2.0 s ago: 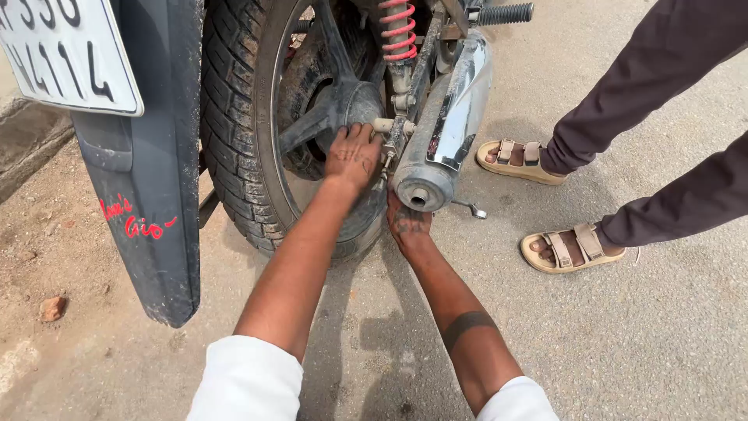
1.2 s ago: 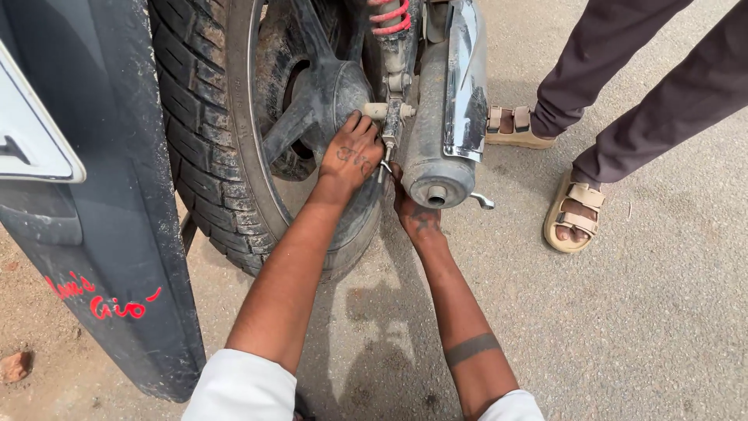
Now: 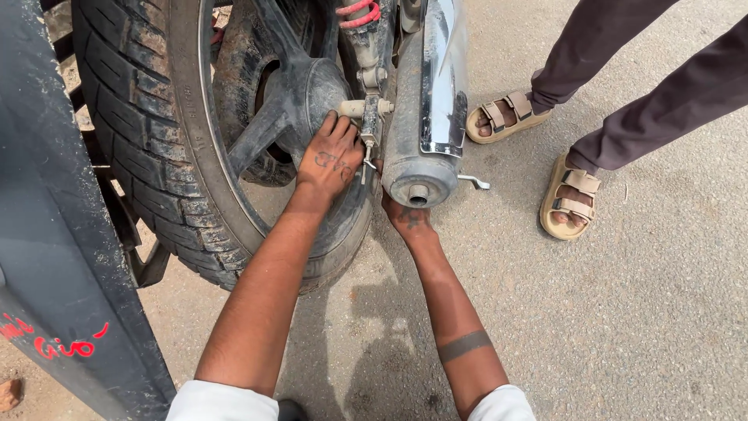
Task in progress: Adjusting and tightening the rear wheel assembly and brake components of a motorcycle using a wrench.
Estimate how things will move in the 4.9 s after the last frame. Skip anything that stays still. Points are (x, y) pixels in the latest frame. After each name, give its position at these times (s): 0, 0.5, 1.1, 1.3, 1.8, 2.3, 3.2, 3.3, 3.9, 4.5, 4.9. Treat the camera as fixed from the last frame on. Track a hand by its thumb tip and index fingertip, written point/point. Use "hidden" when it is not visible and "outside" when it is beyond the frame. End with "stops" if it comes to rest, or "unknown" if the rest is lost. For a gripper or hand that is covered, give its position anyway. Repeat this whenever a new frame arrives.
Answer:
silver offset ring wrench: (470, 179) (365, 184) (468, 179) (464, 187) (365, 175) (466, 184) (357, 199) (363, 199) (406, 206) (453, 212) (424, 207)
left hand: (351, 153)/(349, 146) (349, 154)/(348, 148) (346, 153)/(346, 147) (345, 157)/(343, 145) (350, 157)/(347, 155) (349, 154)/(347, 147) (347, 172)/(349, 159) (360, 181)/(356, 164) (362, 185)/(352, 184) (347, 180)/(361, 178) (365, 183)/(361, 183)
right hand: (382, 179)/(376, 163) (364, 185)/(362, 173) (371, 192)/(368, 169) (371, 192)/(371, 165) (368, 180)/(365, 172) (371, 187)/(373, 161) (360, 198)/(361, 192) (357, 200)/(358, 192) (369, 190)/(356, 191) (393, 200)/(403, 189) (364, 199)/(377, 187)

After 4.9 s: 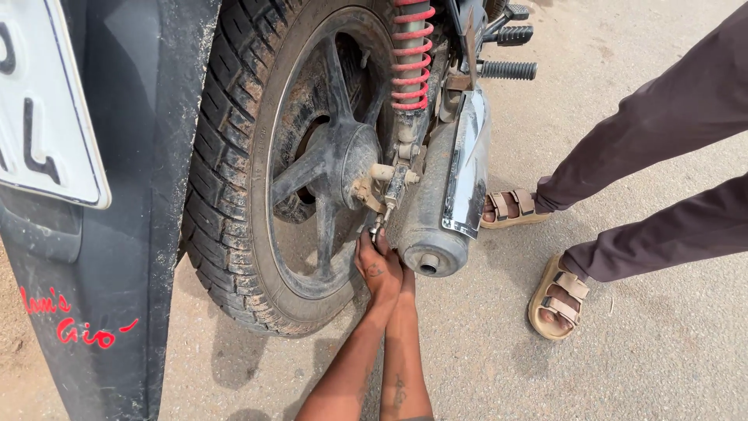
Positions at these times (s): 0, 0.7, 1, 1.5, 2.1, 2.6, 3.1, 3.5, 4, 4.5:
silver offset ring wrench: (435, 261) (396, 247) (467, 276) (416, 266) (412, 263) (473, 277) (418, 262) (403, 272) (399, 257) (463, 265)
left hand: (385, 229)/(380, 228) (380, 227)/(380, 228) (371, 224)/(387, 233) (379, 230)/(376, 235) (376, 230)/(374, 233) (371, 223)/(379, 229) (377, 228)/(379, 234) (378, 229)/(376, 235) (380, 226)/(380, 227) (374, 213)/(380, 223)
right hand: (379, 244)/(392, 234) (405, 255)/(390, 245) (412, 254)/(415, 248) (436, 263)/(431, 258) (431, 254)/(423, 246) (471, 266)/(490, 260) (458, 277)/(454, 275) (422, 291)/(407, 287) (418, 270)/(405, 274) (400, 243)/(415, 228)

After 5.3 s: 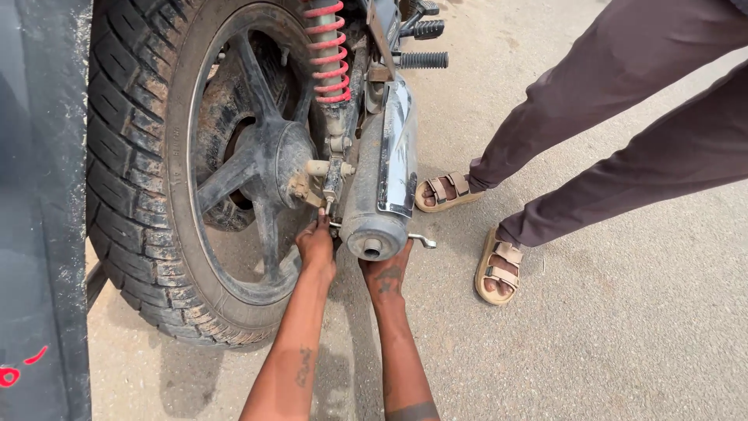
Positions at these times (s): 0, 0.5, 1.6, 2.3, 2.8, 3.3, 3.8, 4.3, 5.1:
silver offset ring wrench: (418, 239) (345, 238) hidden (353, 246) (420, 256) (351, 234) (362, 240) (363, 241) hidden
left hand: (322, 215)/(334, 218) (335, 220)/(332, 227) (341, 229)/(338, 234) (341, 222)/(344, 227) (332, 220)/(340, 231) (331, 222)/(343, 229) (313, 202)/(317, 194) (318, 219)/(309, 217) (338, 219)/(323, 220)
right hand: (373, 243)/(383, 234) (352, 245)/(370, 238) (339, 267)/(345, 260) (360, 255)/(368, 250) (368, 248)/(381, 240) (377, 247)/(389, 240) (356, 247)/(373, 238) (350, 243)/(364, 246) (348, 239)/(341, 235)

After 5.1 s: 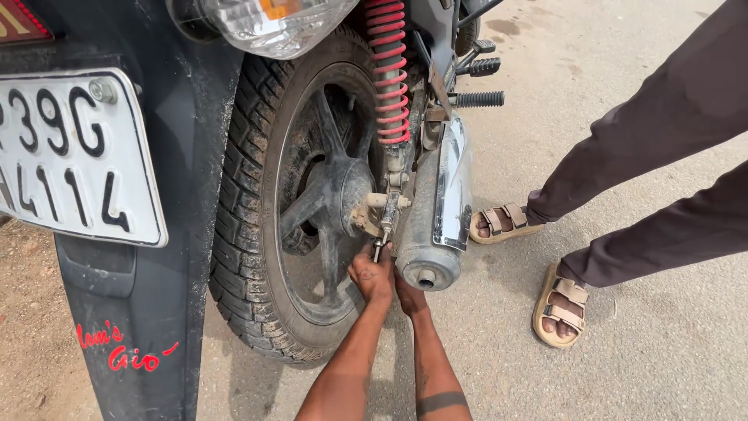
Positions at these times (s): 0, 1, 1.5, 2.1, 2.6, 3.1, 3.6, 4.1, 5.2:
silver offset ring wrench: hidden hidden (469, 270) (467, 276) (464, 282) (388, 260) (462, 285) (455, 257) hidden
left hand: (391, 248)/(376, 248) (389, 254)/(380, 252) (381, 241)/(383, 244) (380, 243)/(385, 247) (378, 242)/(383, 245) (385, 246)/(378, 253) (383, 245)/(379, 254) (371, 242)/(376, 248) (388, 256)/(382, 252)
right hand: (396, 265)/(390, 261) (382, 269)/(378, 272) (386, 273)/(401, 269) (400, 272)/(414, 267) (388, 267)/(402, 261) (388, 266)/(396, 262) (399, 271)/(421, 259) (449, 270)/(457, 257) (381, 285)/(385, 286)

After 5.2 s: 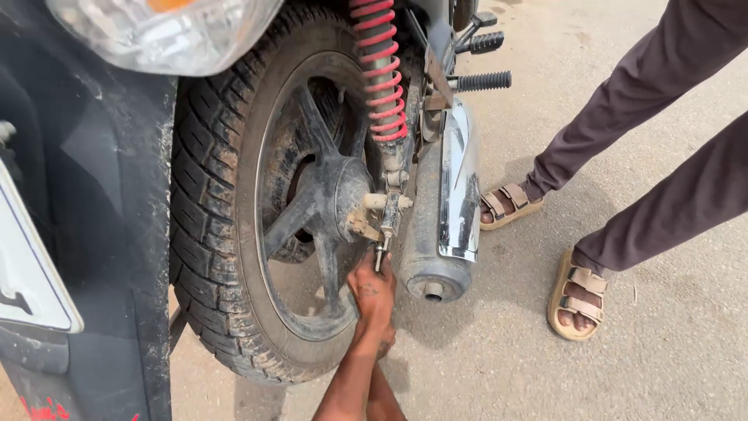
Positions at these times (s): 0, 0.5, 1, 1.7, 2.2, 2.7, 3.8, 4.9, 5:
silver offset ring wrench: hidden (405, 290) (398, 291) (475, 286) (432, 286) (396, 285) (478, 279) (435, 266) (428, 267)
left hand: (388, 265)/(383, 260) (382, 262)/(379, 270) (382, 265)/(375, 268) (381, 255)/(386, 255) (381, 264)/(373, 266) (379, 264)/(375, 266) (381, 250)/(381, 245) (378, 213)/(384, 189) (374, 215)/(383, 191)
right hand: (384, 293)/(388, 294) (390, 296)/(404, 280) (403, 293)/(411, 287) (428, 291)/(439, 281) (382, 303)/(388, 291) (392, 296)/(399, 285) (426, 275)/(451, 258) (410, 278)/(424, 266) (409, 279)/(421, 266)

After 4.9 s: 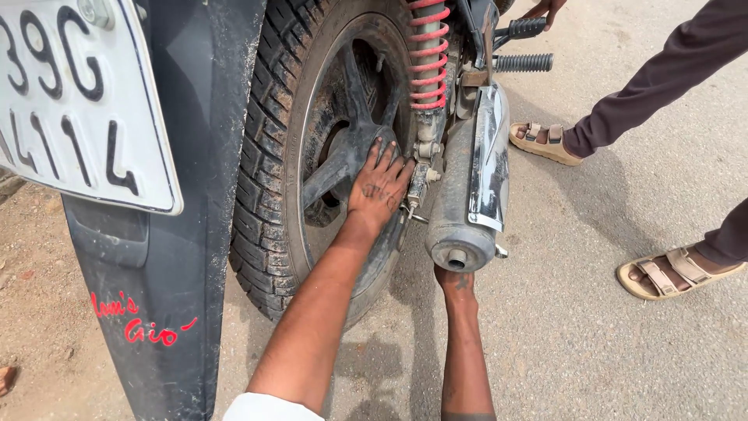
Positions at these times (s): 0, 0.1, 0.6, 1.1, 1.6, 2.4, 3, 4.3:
silver offset ring wrench: (456, 234) (448, 235) (453, 234) (485, 264) (500, 265) (500, 254) (411, 224) (483, 261)
left hand: (402, 179)/(410, 155) (398, 180)/(409, 157) (397, 185)/(400, 175) (397, 187)/(411, 157) (400, 185)/(408, 162) (400, 185)/(409, 162) (395, 193)/(393, 184) (393, 200)/(395, 190)
right hand: (430, 244)/(444, 233) (429, 245)/(442, 234) (430, 248)/(432, 235) (427, 242)/(425, 230) (418, 238)/(418, 226) (416, 230)/(424, 218) (409, 232)/(407, 226) (412, 241)/(418, 231)

